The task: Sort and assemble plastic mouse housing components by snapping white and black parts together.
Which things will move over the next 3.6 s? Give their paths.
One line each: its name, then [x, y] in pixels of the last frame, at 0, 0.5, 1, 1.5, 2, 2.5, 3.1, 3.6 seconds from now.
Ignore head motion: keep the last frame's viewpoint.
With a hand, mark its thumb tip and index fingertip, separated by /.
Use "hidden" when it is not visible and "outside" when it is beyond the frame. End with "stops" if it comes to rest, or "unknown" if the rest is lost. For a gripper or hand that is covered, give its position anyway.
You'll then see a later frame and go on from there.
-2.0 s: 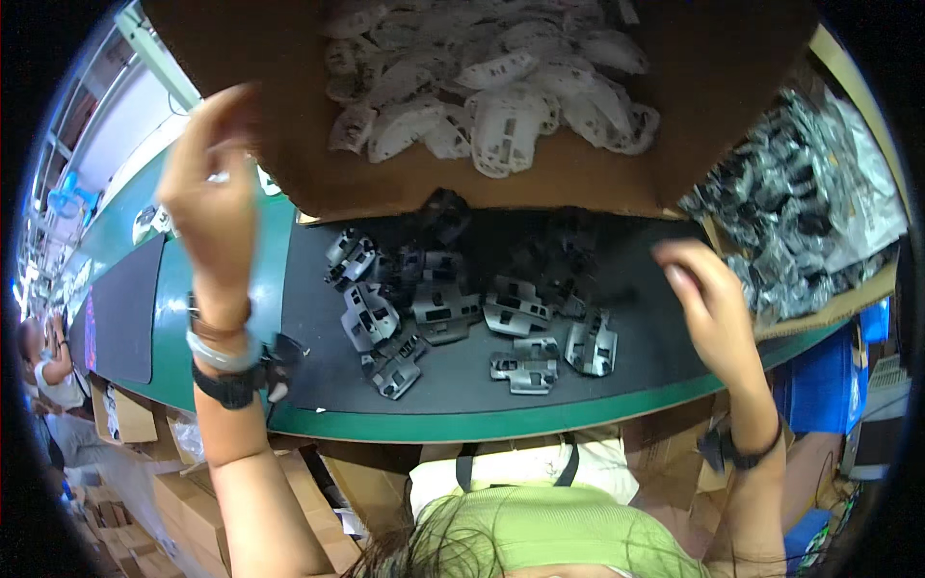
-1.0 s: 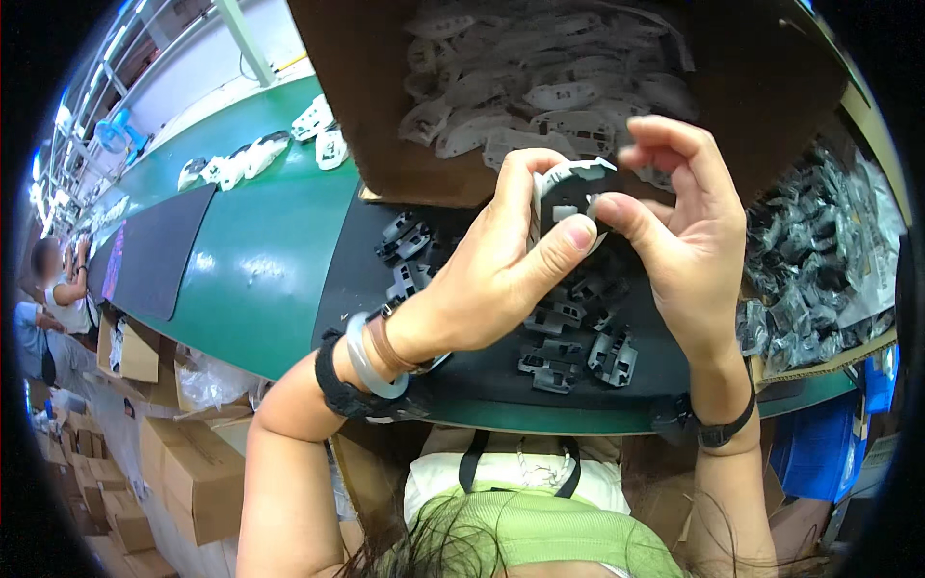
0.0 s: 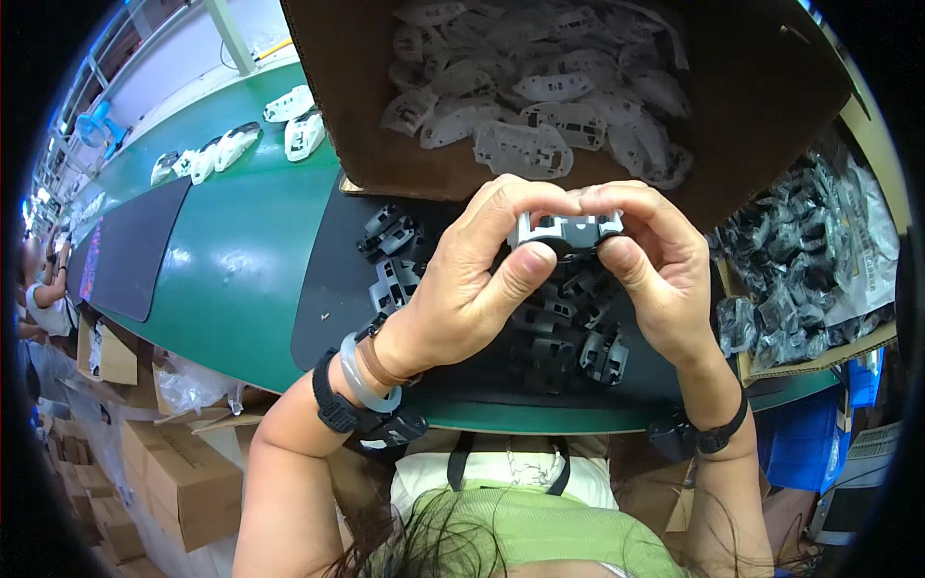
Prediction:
white plastic mouse frame: [567, 227] [293, 147] [302, 147] [313, 146] [329, 146] stops
black plastic mouse cover: [569, 236] [273, 134] hidden hidden hidden hidden hidden hidden
white plastic mouse frame: hidden hidden hidden hidden [468, 145] [440, 163] [587, 249] [555, 233]
black plastic mouse cover: hidden hidden hidden hidden hidden [636, 295] [596, 284] [660, 274]
left hand: [568, 263]/[569, 212] [248, 123]/[278, 112] [287, 71]/[276, 57] [507, 240]/[510, 165] [486, 180]/[463, 170] [329, 107]/[373, 110] [552, 224]/[578, 211] [541, 242]/[537, 189]
right hand: [599, 252]/[585, 207] [644, 161]/[658, 129] [559, 87]/[578, 67] [534, 119]/[535, 85] [663, 235]/[662, 223] [658, 297]/[662, 277] [599, 337]/[621, 321] [676, 296]/[699, 239]

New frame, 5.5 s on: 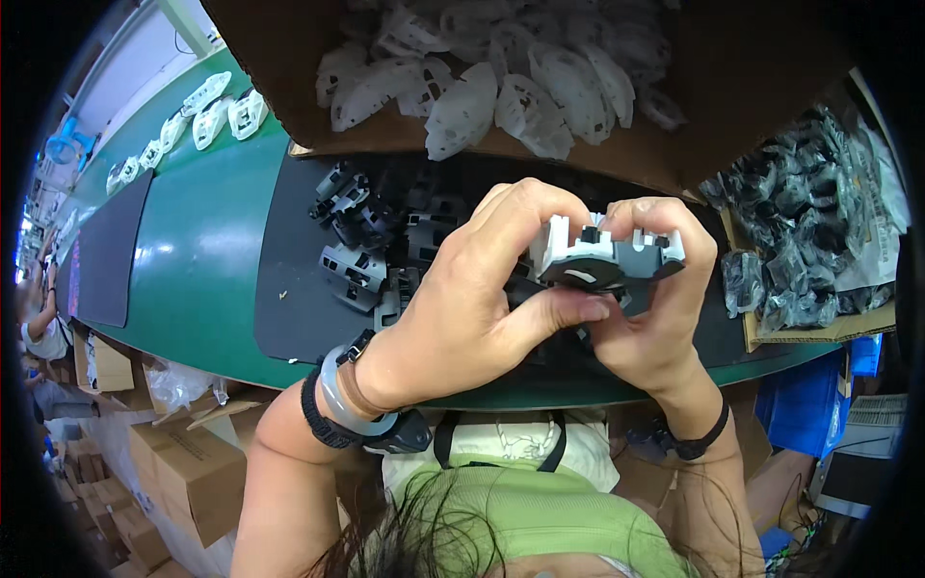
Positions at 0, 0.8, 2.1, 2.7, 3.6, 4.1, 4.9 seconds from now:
white plastic mouse frame: [600, 246] [539, 228] hidden [242, 110] stops
black plastic mouse cover: [610, 266] [574, 235] hidden hidden hidden hidden hidden
white plastic mouse frame: hidden hidden [379, 93] [530, 190] [596, 232] [569, 203] hidden
black plastic mouse cover: hidden hidden hidden [578, 198] [596, 297] [579, 220] hidden
left hand: [595, 310]/[587, 231] [534, 240]/[526, 216] [384, 65]/[383, 73] [601, 256]/[580, 152] [577, 305]/[589, 220] [558, 231]/[555, 208] [293, 71]/[297, 48]
right hand: [580, 286]/[632, 204] [584, 285]/[590, 179] [612, 226]/[614, 197] [616, 208]/[615, 197] [643, 329]/[663, 219] [602, 219]/[607, 185] [705, 239]/[724, 194]

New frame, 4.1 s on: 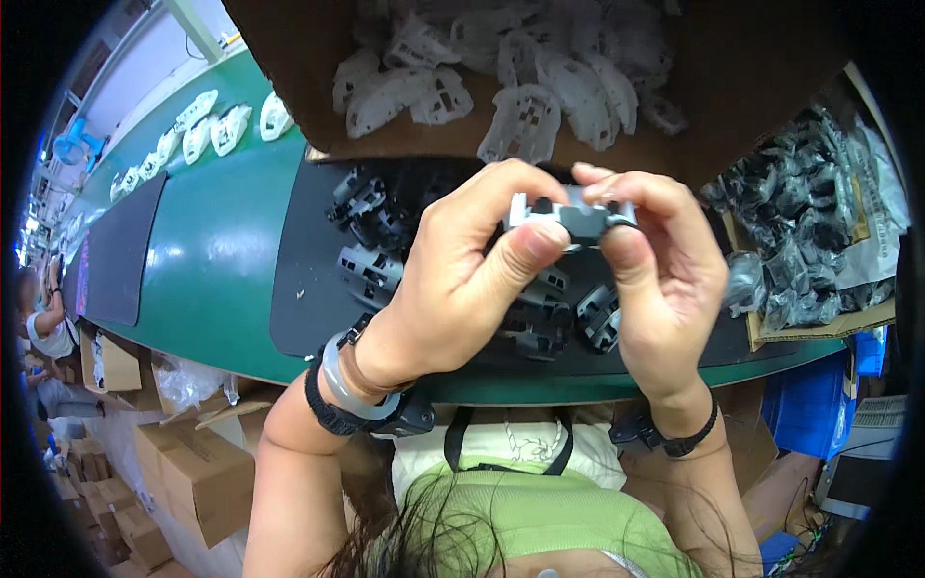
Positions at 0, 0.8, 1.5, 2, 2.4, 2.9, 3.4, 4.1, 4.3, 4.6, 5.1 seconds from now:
white plastic mouse frame: [571, 211] hidden hidden hidden hidden [232, 130] stops
white plastic mouse frame: [522, 124] [522, 124] [522, 124] [427, 119] [362, 199] [465, 263] [465, 251] [472, 240] [458, 224] [499, 249] [524, 237]
black plastic mouse cover: hidden hidden hidden hidden [540, 202] [518, 263] [538, 243] [518, 235] [500, 228] [541, 268] [539, 255]
left hand: [562, 237]/[559, 216] [302, 81]/[306, 59] [477, 244]/[455, 110] [420, 134]/[385, 88] [327, 173]/[483, 127] [525, 249]/[540, 194] [426, 214]/[462, 113] [406, 159]/[500, 143] [477, 260]/[516, 162] [556, 337]/[543, 153] [548, 324]/[543, 145]
right hand: [602, 226]/[607, 194] [705, 244]/[722, 200] [541, 44]/[560, 50] [473, 56]/[497, 49] [560, 195]/[580, 180] [517, 328]/[571, 274] [499, 323]/[561, 257] [476, 318]/[539, 179] [454, 300]/[537, 180] [548, 316]/[578, 217] [524, 321]/[558, 193]

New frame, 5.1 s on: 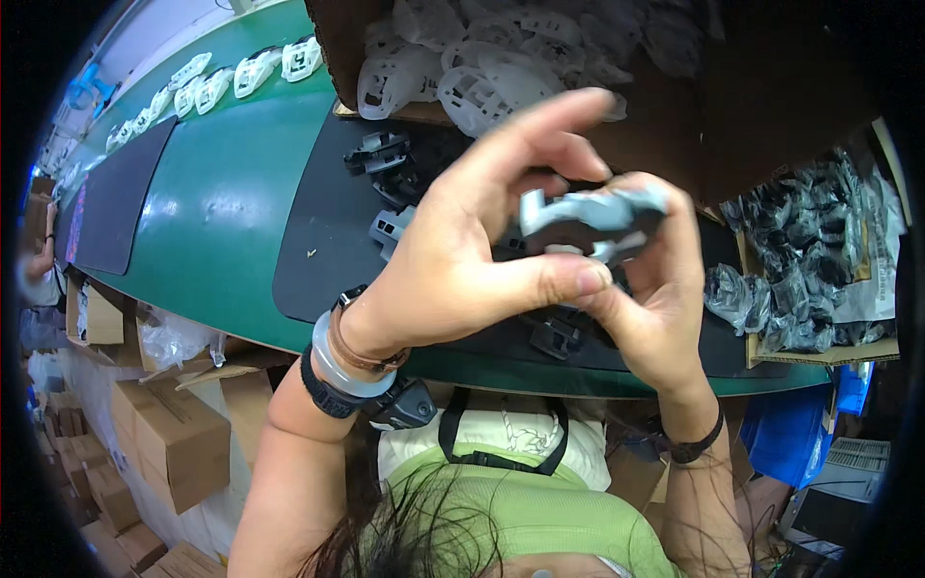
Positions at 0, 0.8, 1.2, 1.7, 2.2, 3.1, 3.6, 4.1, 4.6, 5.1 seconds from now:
white plastic mouse frame: [585, 214] [620, 234] [560, 211] [322, 58] [296, 60] stops
black plastic mouse cover: [593, 234] [633, 300] [597, 240] hidden hidden hidden hidden hidden hidden hidden
white plastic mouse frame: [494, 95] [494, 95] [494, 95] [494, 95] [561, 109] [606, 168] [581, 175] [600, 173] [627, 213] [614, 193]
black plastic mouse cover: [621, 315] [621, 315] [621, 315] [621, 315] [617, 313] [693, 266] [617, 206] [604, 208] [620, 260] [608, 212]
left hand: [603, 302]/[613, 130] [585, 314]/[606, 202] [556, 263]/[548, 192] [326, 17]/[319, 27] [569, 141]/[588, 60] [608, 308]/[535, 67] [632, 257]/[587, 129] [614, 219]/[598, 157] [580, 252]/[619, 207] [608, 226]/[603, 183]
right hand: [563, 299]/[613, 179] [659, 340]/[675, 264] [604, 270]/[619, 203] [661, 314]/[673, 274] [636, 313]/[640, 269] [658, 317]/[694, 221] [649, 229]/[674, 125] [567, 312]/[620, 157] [629, 284]/[647, 203] [619, 226]/[629, 196]

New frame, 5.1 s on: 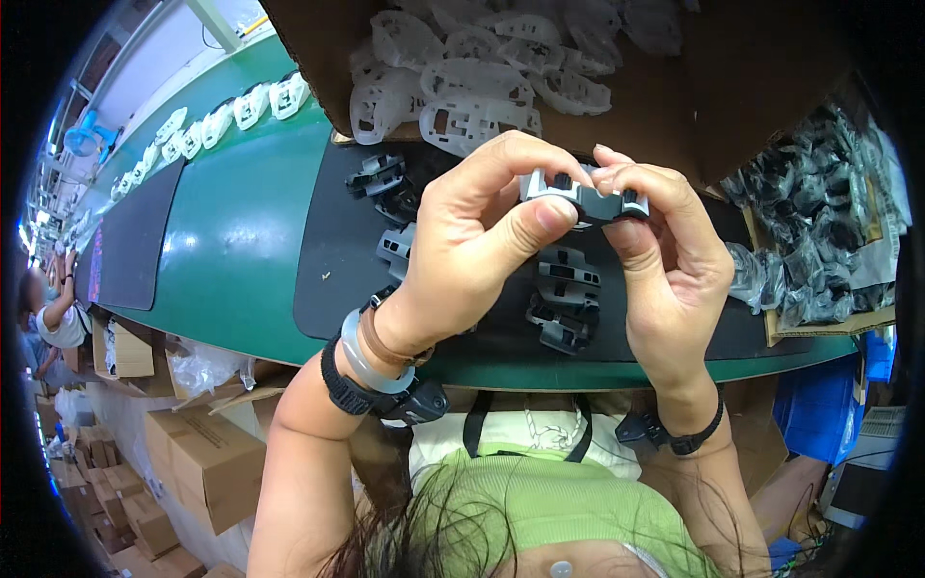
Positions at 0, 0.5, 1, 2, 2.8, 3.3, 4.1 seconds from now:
white plastic mouse frame: [581, 189] [263, 176] [290, 99] stops
black plastic mouse cover: [590, 207] [273, 148] hidden hidden hidden hidden hidden
white plastic mouse frame: [477, 124] [477, 124] [477, 124] [501, 98] [531, 153] [550, 187] [580, 207]
black plastic mouse cover: [568, 275] [559, 279] [671, 255] [655, 225] [588, 162] [606, 215] [620, 224]
left hand: [578, 223]/[577, 179] [240, 135]/[248, 138] [302, 72]/[296, 59] [502, 138]/[476, 83] [584, 202]/[556, 115] [632, 303]/[555, 138] [605, 266]/[584, 153]
right hand: [600, 220]/[606, 187] [572, 315]/[571, 259] [665, 281]/[692, 230] [632, 258]/[665, 202] [551, 245]/[639, 144] [643, 259]/[634, 215] [563, 313]/[618, 178]

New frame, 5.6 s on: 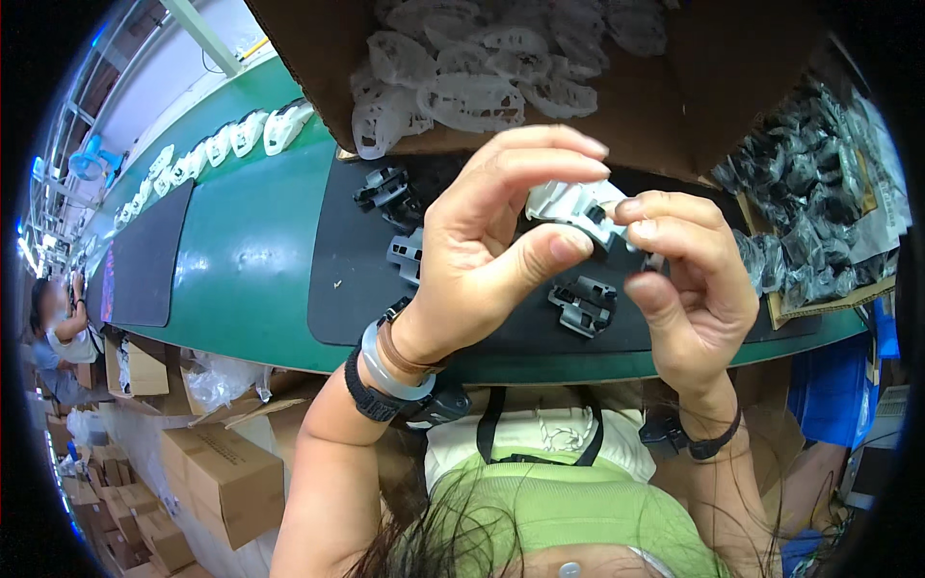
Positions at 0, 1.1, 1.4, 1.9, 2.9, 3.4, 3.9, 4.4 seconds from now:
white plastic mouse frame: [575, 205] [270, 135] stops
white plastic mouse frame: [471, 103] [471, 103] [488, 98] [455, 74] [546, 158] [592, 196] [596, 194] [584, 195]
black plastic mouse cover: [582, 306] [582, 306] [574, 286] [657, 247] [557, 168] [599, 223] [608, 210] [595, 230]
left hand: [597, 248]/[595, 166] [290, 78]/[281, 68] [476, 130]/[486, 97] [463, 96]/[474, 62] [579, 211]/[562, 137] [598, 269]/[596, 201] [600, 265]/[589, 163] [569, 243]/[577, 187]
right hand: [621, 270]/[635, 234] [686, 351]/[690, 314] [585, 318]/[584, 266] [687, 250]/[669, 229] [605, 169]/[617, 109] [633, 266]/[632, 191] [578, 257]/[629, 139] [613, 263]/[615, 188]

